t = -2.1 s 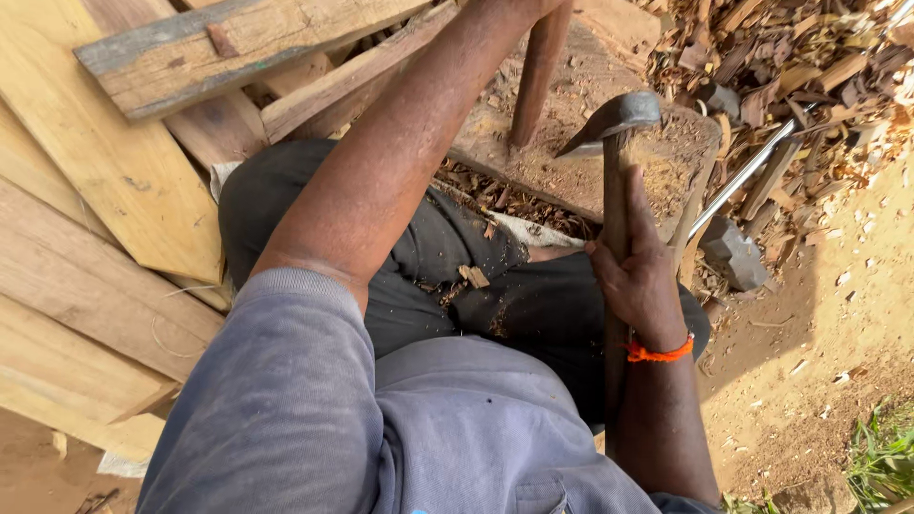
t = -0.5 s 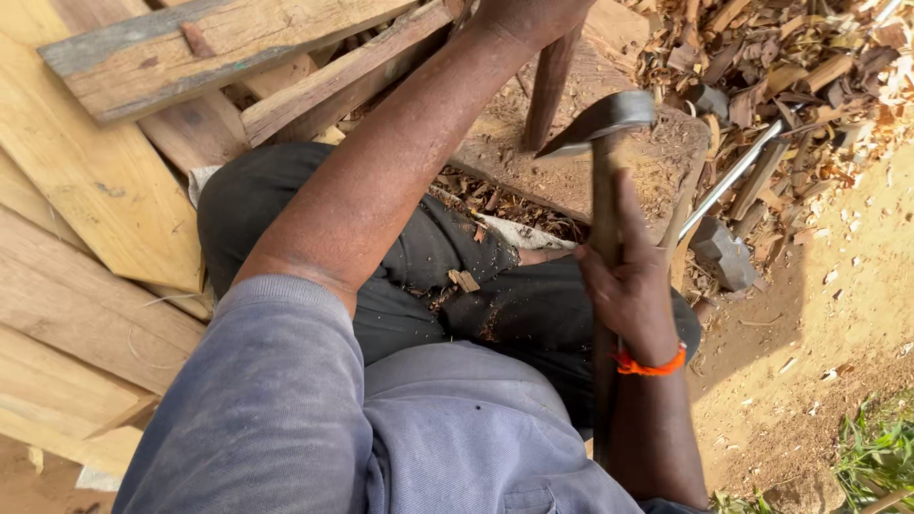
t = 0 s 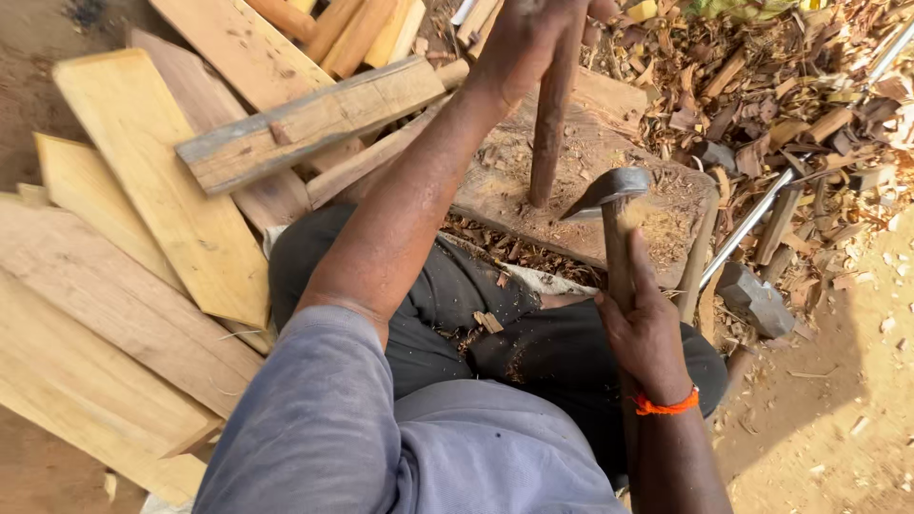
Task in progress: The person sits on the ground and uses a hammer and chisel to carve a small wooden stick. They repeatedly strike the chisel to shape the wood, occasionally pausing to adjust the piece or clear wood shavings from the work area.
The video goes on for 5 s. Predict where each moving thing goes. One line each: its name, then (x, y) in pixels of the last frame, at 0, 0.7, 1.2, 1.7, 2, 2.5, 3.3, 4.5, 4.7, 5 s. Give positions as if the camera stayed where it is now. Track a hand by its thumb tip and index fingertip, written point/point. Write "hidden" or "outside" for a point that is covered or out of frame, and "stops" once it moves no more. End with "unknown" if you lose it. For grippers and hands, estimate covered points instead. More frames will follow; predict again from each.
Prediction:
adze with wooden handle: (620, 271) (609, 273) (612, 273) (611, 275) (614, 273) (622, 280) (678, 301) (606, 289) (608, 282) (621, 282)
long dark brown wooden stick: (554, 100) (565, 92) (573, 103) (582, 111) (599, 101) (567, 86) (383, 248) (508, 222) (512, 199) (542, 216)
left hand: outside/(581, 17) (587, 17)/(592, 13) (570, 4)/outside (615, 60)/(583, 24) (622, 110)/(595, 75) (576, 154)/(564, 121) (403, 306)/(392, 267) (526, 260)/(518, 237) (522, 242)/(511, 224) (551, 250)/(549, 246)
right hand: (591, 286)/(630, 218) (588, 297)/(604, 224) (591, 299)/(609, 223) (591, 297)/(608, 224) (593, 297)/(608, 221) (599, 305)/(615, 224) (655, 314)/(703, 243) (586, 311)/(618, 251) (583, 306)/(624, 247) (569, 306)/(627, 255)

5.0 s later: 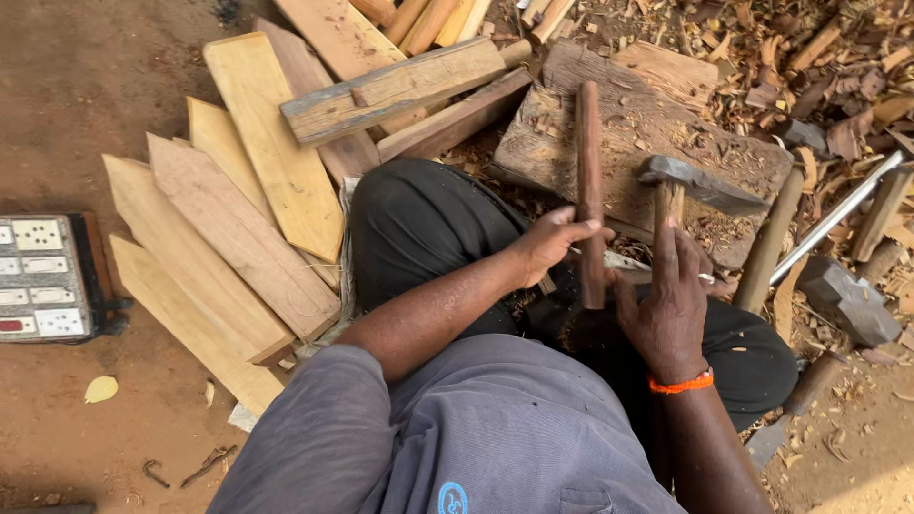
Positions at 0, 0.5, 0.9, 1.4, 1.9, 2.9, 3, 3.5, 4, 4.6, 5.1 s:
adze with wooden handle: (667, 254) (658, 251) (658, 251) (658, 251) (658, 251) (704, 235) (706, 223) (669, 223) (658, 233) stops
long dark brown wooden stick: (590, 193) (607, 182) (589, 206) (579, 171) (579, 161) (573, 143) (572, 144) (560, 143) (578, 141) stops
short orange-tan wooden handle: (430, 21) outside outside (561, 116) (563, 113) (559, 99) (556, 99) (546, 99) (537, 78) (540, 70) outside
left hand: (597, 225)/(599, 225) outside outside (577, 128)/(555, 43) (578, 109)/(571, 52) (576, 81)/(551, 56) (577, 81)/(553, 56) (569, 83)/(548, 36) (507, 24)/(492, 1) (543, 31)/(525, 13) outside
right hand: (610, 278)/(668, 221) (583, 275)/(627, 206) (566, 273)/(602, 217) (558, 256)/(599, 192) (563, 251)/(600, 184) (672, 276)/(744, 190) (666, 263)/(746, 170) (642, 253)/(700, 171) (635, 259)/(684, 188) (634, 253)/(689, 182) (636, 254)/(692, 184)

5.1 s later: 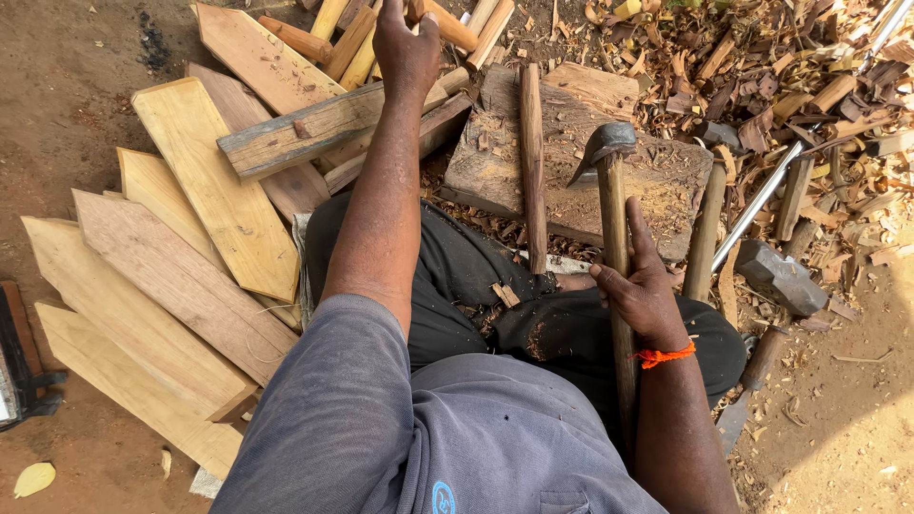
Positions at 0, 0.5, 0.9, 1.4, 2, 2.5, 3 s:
adze with wooden handle: (617, 250) (609, 255) (610, 259) (646, 264) (613, 231) (624, 230) (601, 231)
short orange-tan wooden handle: (446, 24) (446, 56) (446, 56) hidden hidden hidden hidden
left hand: (425, 18)/outside (546, 163)/(511, 156) (563, 241)/(530, 240) (555, 240)/(560, 240) (552, 230)/(556, 236) (566, 239)/(568, 242) (562, 228)/(564, 235)
right hand: (594, 269)/(637, 200) (586, 274)/(630, 203) (599, 309)/(632, 242) (620, 311)/(664, 241) (585, 259)/(620, 185) (599, 275)/(642, 200) (580, 264)/(607, 187)

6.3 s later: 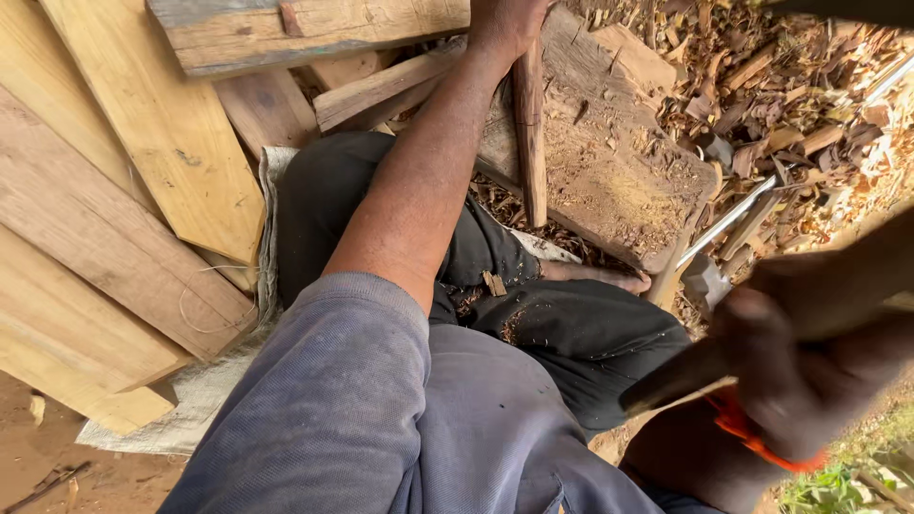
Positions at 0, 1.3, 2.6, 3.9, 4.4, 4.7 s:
adze with wooden handle: (835, 293) (825, 347) (614, 194) (599, 183) (751, 194) (855, 195)
long dark brown wooden stick: (530, 107) (527, 93) (548, 68) (522, 68) (530, 80) (530, 80)
right hand: (670, 281)/(778, 205) (717, 271)/(877, 206) (589, 226)/(637, 136) (571, 225)/(615, 137) (667, 242)/(803, 163) (730, 258)/(892, 180)

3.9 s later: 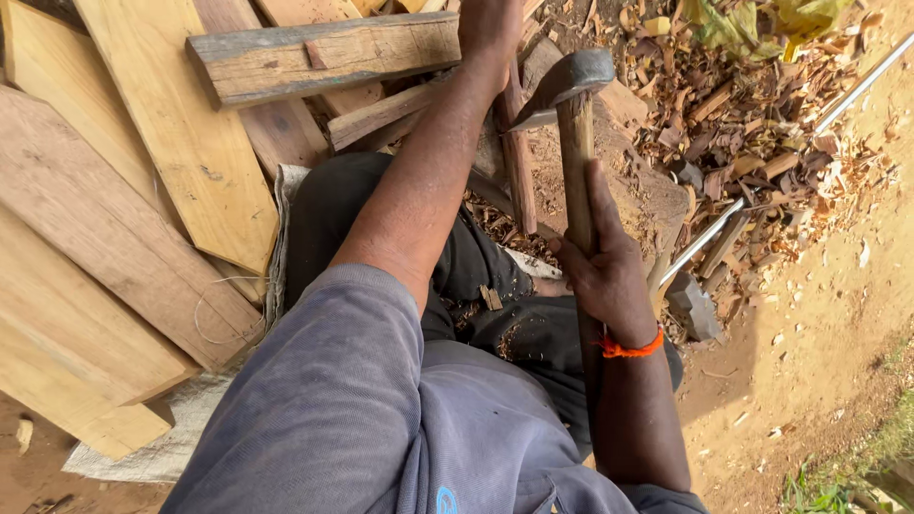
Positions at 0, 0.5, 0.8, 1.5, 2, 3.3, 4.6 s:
adze with wooden handle: (581, 217) (714, 232) (799, 237) (692, 227) (664, 211) (685, 222) (626, 230)
left hand: outside/(519, 14) (536, 23)/(532, 23) (532, 27)/(528, 26) (537, 12)/(528, 27) (541, 23)/(534, 29) (542, 1)/(522, 13) (545, 4)/(532, 5)
right hand: (555, 254)/(596, 177) (642, 272)/(756, 208) (697, 289)/(828, 226) (634, 271)/(730, 195) (619, 250)/(709, 164) (635, 269)/(728, 185) (595, 269)/(665, 180)

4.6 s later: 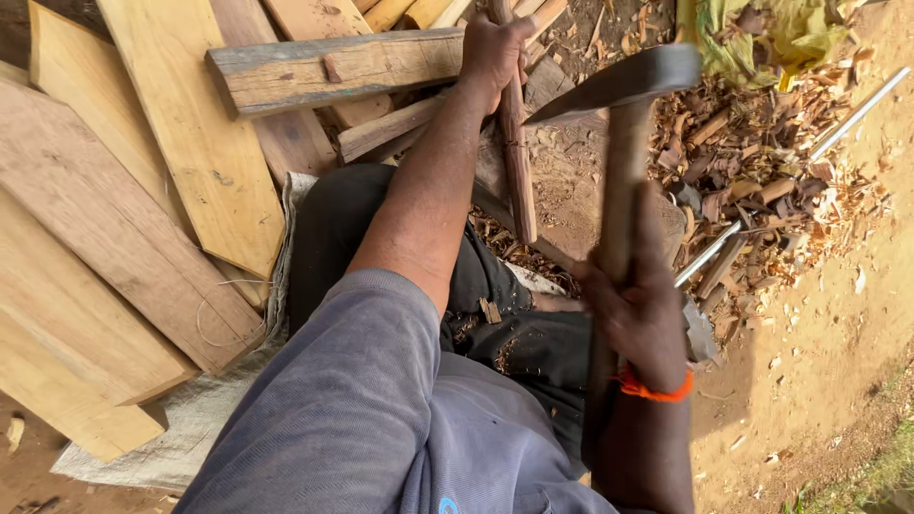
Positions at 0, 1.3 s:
adze with wooden handle: (618, 228) (568, 205)
right hand: (589, 269)/(654, 177) (547, 248)/(589, 167)

